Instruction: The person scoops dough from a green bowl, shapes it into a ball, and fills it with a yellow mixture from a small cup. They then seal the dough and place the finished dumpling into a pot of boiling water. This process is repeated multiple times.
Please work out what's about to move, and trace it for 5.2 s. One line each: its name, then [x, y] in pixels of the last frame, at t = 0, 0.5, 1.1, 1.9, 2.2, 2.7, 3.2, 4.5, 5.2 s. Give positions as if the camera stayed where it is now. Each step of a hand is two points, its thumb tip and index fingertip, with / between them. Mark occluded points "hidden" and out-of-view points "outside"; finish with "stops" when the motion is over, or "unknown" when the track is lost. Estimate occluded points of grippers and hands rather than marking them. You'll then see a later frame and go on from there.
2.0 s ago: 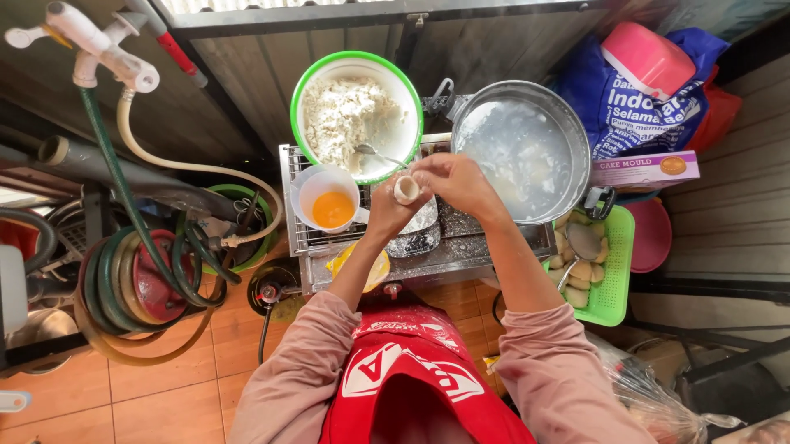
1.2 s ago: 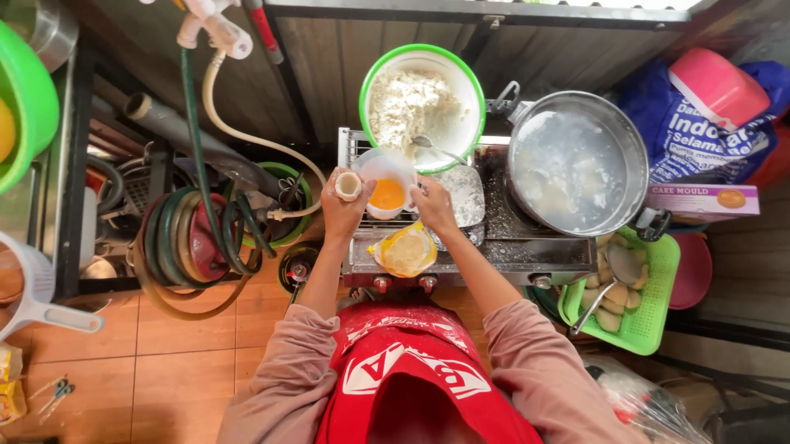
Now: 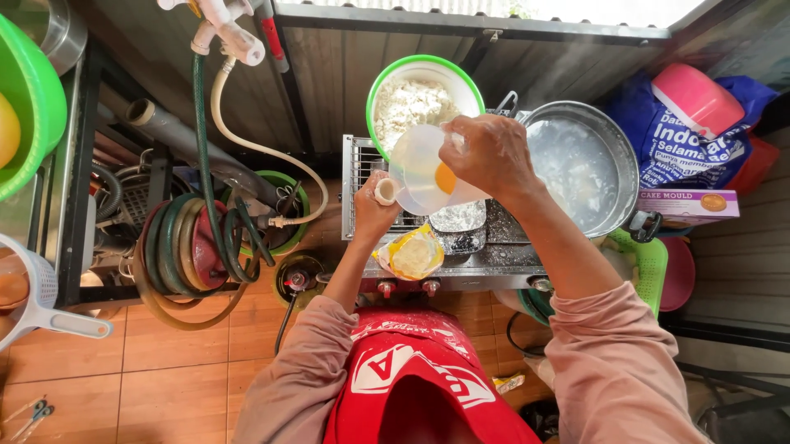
white dough dumpling: [385, 191] [390, 191] [392, 191] [391, 190] [389, 189] [387, 187] [376, 180] [391, 176] [408, 172]
translucent measuring cup with yellow mixture: [432, 170] [431, 170] [432, 170] [433, 168] [432, 167] [430, 165] [431, 157] [391, 171] [383, 183]
left hand: [409, 190]/[396, 186] [412, 192]/[399, 187] [414, 191]/[402, 185] [418, 191]/[403, 183] [415, 190]/[399, 184] [410, 187]/[396, 184] [396, 177]/[384, 175] [417, 168]/[397, 168] [432, 169]/[409, 160]
right hand: [445, 135]/[448, 132] [435, 138]/[446, 143] [432, 141]/[443, 147] [429, 139]/[443, 150] [431, 139]/[444, 147] [432, 137]/[443, 141] [456, 127]/[456, 123] [417, 183]/[421, 176] [407, 186]/[420, 169]

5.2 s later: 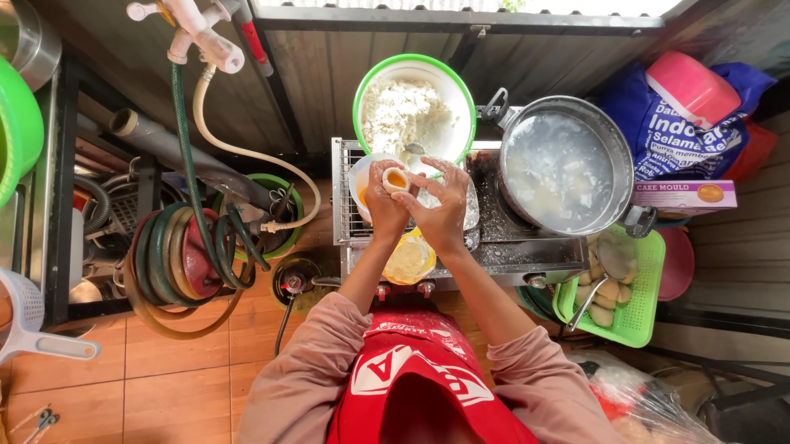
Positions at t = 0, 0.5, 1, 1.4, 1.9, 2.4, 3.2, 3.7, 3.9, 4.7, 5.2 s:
white dough dumpling: [396, 180] [395, 181] [399, 183] [400, 183] [400, 186] [416, 187] [500, 169] [554, 172] [566, 184] [568, 173] [574, 141]
left hand: [421, 175]/[398, 167] [423, 175]/[401, 168] [423, 187]/[400, 161] [420, 187]/[397, 158] [426, 189]/[400, 160] [448, 186]/[418, 156] [524, 171]/[501, 134] [577, 180]/[568, 140] [568, 192]/[589, 153] [576, 177]/[582, 125] [556, 169]/[556, 125]
right hand: [395, 195]/[408, 176] [400, 190]/[407, 181] [387, 189]/[402, 170] [388, 181]/[397, 175] [395, 185]/[402, 178] [416, 188]/[427, 179] [509, 180]/[518, 176] [590, 168]/[563, 165] [591, 160]/[552, 172] [563, 173]/[564, 165] [571, 144]/[573, 139]

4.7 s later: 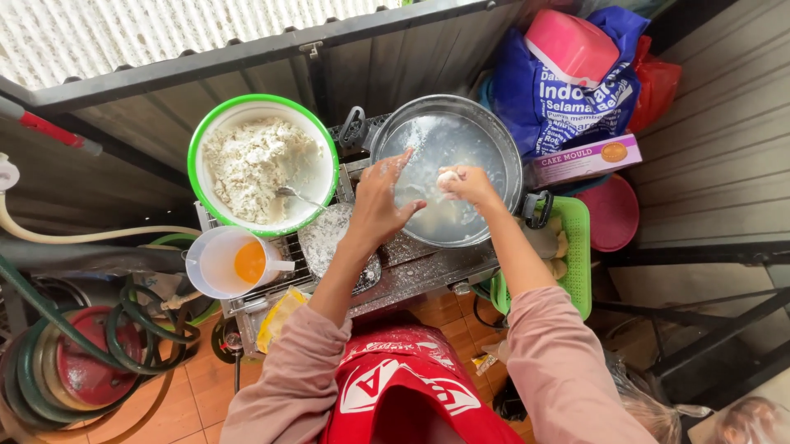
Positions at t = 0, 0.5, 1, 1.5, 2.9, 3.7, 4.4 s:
white dough dumpling: [447, 180] [453, 138] hidden hidden hidden hidden hidden
metal spoon: [300, 196] [300, 196] [300, 196] [294, 190] [303, 149] [334, 218] [344, 253]
small lump of dough: hidden hidden hidden hidden hidden [312, 208] [328, 244]
left hand: [424, 205]/[410, 151] [387, 212]/[367, 168] [338, 223]/[314, 187] [201, 220]/[186, 200] [202, 210]/[154, 161] [262, 252]/[248, 222] [340, 284]/[318, 237]
right hand: [440, 183]/[442, 172] [451, 142]/[453, 136] [400, 139]/[404, 133] [313, 198]/[312, 191] [318, 160]/[316, 161] [350, 231]/[348, 227] [360, 266]/[358, 261]

